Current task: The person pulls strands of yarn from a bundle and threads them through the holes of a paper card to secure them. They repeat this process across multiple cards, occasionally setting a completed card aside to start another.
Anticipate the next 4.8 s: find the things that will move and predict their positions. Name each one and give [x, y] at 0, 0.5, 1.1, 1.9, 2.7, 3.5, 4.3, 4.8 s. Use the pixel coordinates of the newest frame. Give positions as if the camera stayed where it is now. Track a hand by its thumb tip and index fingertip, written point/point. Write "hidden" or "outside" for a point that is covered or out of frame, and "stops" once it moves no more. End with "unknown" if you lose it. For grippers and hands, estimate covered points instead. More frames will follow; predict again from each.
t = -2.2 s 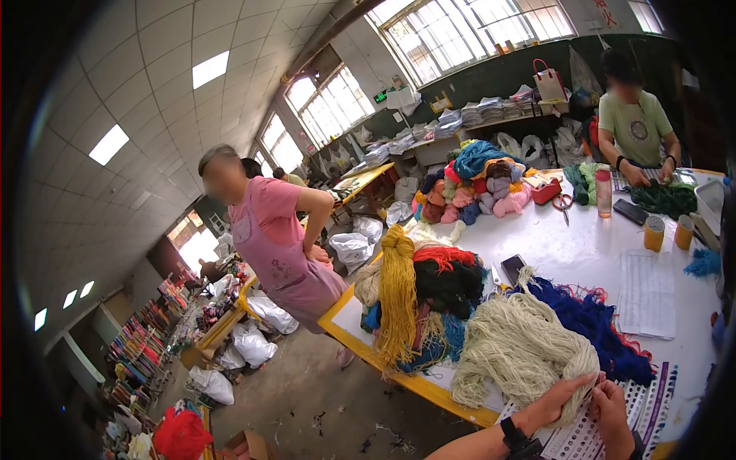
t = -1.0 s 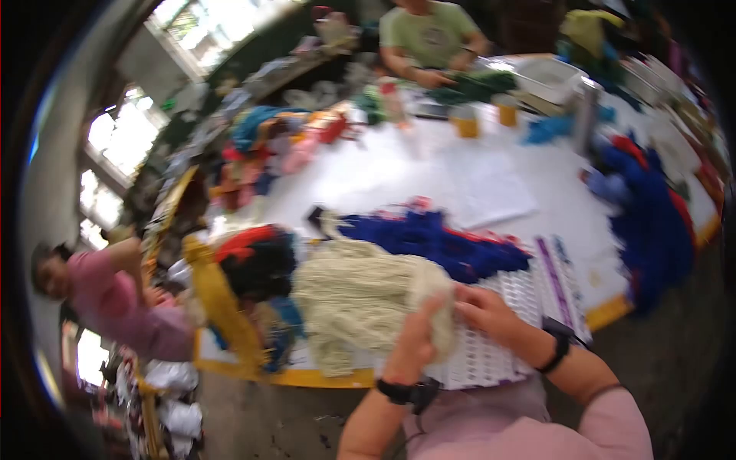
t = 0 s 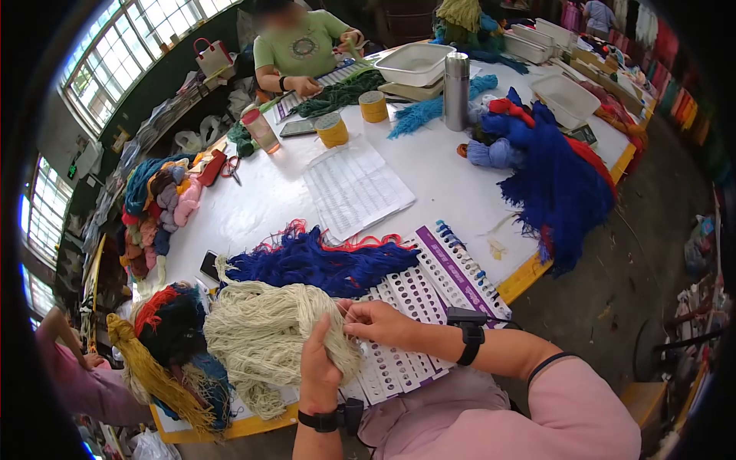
left hand: [326, 315]/[343, 304] [338, 318]/[345, 305] [341, 321]/[335, 298] [344, 324]/[338, 301] [336, 318]/[338, 308] [322, 316]/[338, 306] [336, 325]/[325, 304] [337, 326]/[331, 308]
right hand: [346, 330]/[350, 333] [346, 334]/[353, 335] [356, 318]/[358, 329] [358, 316]/[357, 323] [346, 322]/[348, 325] [345, 327]/[347, 329] [349, 325]/[350, 329] [352, 318]/[352, 322]

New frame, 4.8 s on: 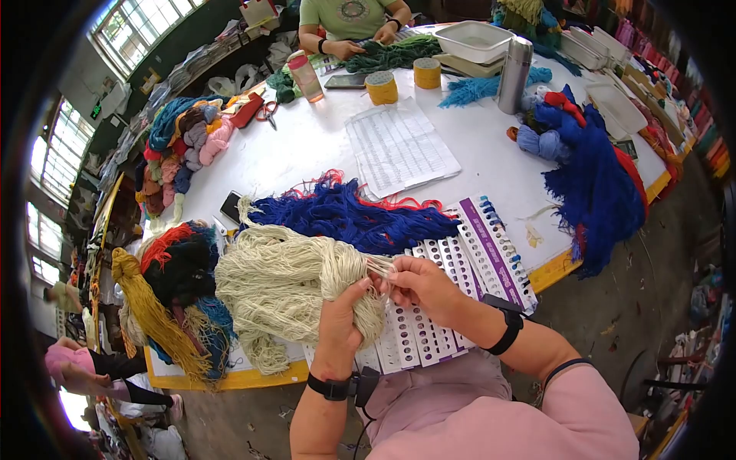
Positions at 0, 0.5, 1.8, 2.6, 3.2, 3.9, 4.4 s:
large cream yarn bundle: [294, 282] [295, 283] [293, 282] [294, 282] [295, 283] [240, 293] [273, 272]
small bunch of cream yarn strands: hidden hidden hidden hidden hidden [440, 232] [539, 197]
left hand: [367, 284]/[363, 264] [368, 286]/[362, 260] [365, 286]/[358, 264] [371, 288]/[365, 267] [372, 292]/[366, 271] [139, 294]/[141, 299] [312, 239]/[320, 238]
right hand: [387, 278]/[386, 282] [376, 292]/[375, 292] [376, 293]/[377, 294] [383, 272]/[383, 274] [380, 270]/[378, 276] [538, 165]/[544, 179] [484, 212]/[481, 218]

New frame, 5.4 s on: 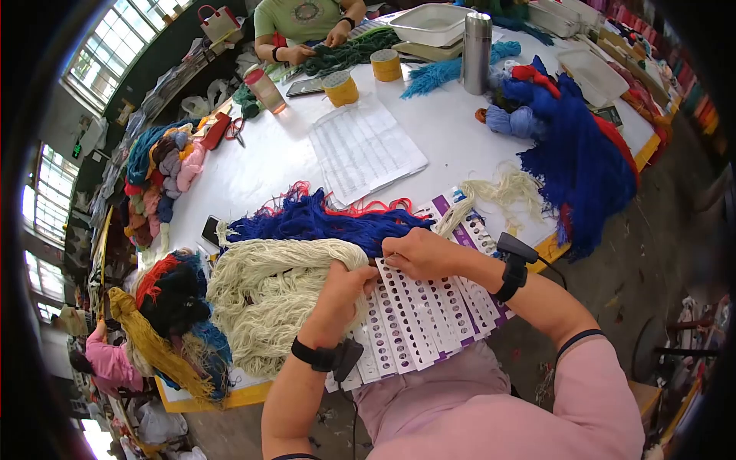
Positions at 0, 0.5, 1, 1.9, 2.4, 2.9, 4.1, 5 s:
large cream yarn bundle: [278, 293] [279, 294] [281, 292] [285, 288] [232, 308] [271, 296] [272, 307] [269, 306]
small bunch of cream yarn strands: [471, 201] [470, 202] [475, 206] [472, 214] [318, 275] [374, 263] hidden hidden
white and purple punched card: [406, 312] [405, 313] [403, 314] [405, 314] [387, 318] [397, 314] [399, 329] [399, 329]
left hand: [377, 266]/[375, 266] [368, 267]/[367, 266] [366, 262]/[364, 263] [367, 277]/[369, 257] [227, 275]/[234, 267] [365, 269]/[368, 264] [329, 266]/[349, 252] [349, 291]/[344, 266]
right hand: [388, 260]/[395, 259] [395, 263]/[398, 258] [393, 266]/[396, 256] [398, 252]/[400, 252] [387, 261]/[386, 254] [388, 263]/[389, 255] [361, 280]/[367, 282] [357, 289]/[363, 292]

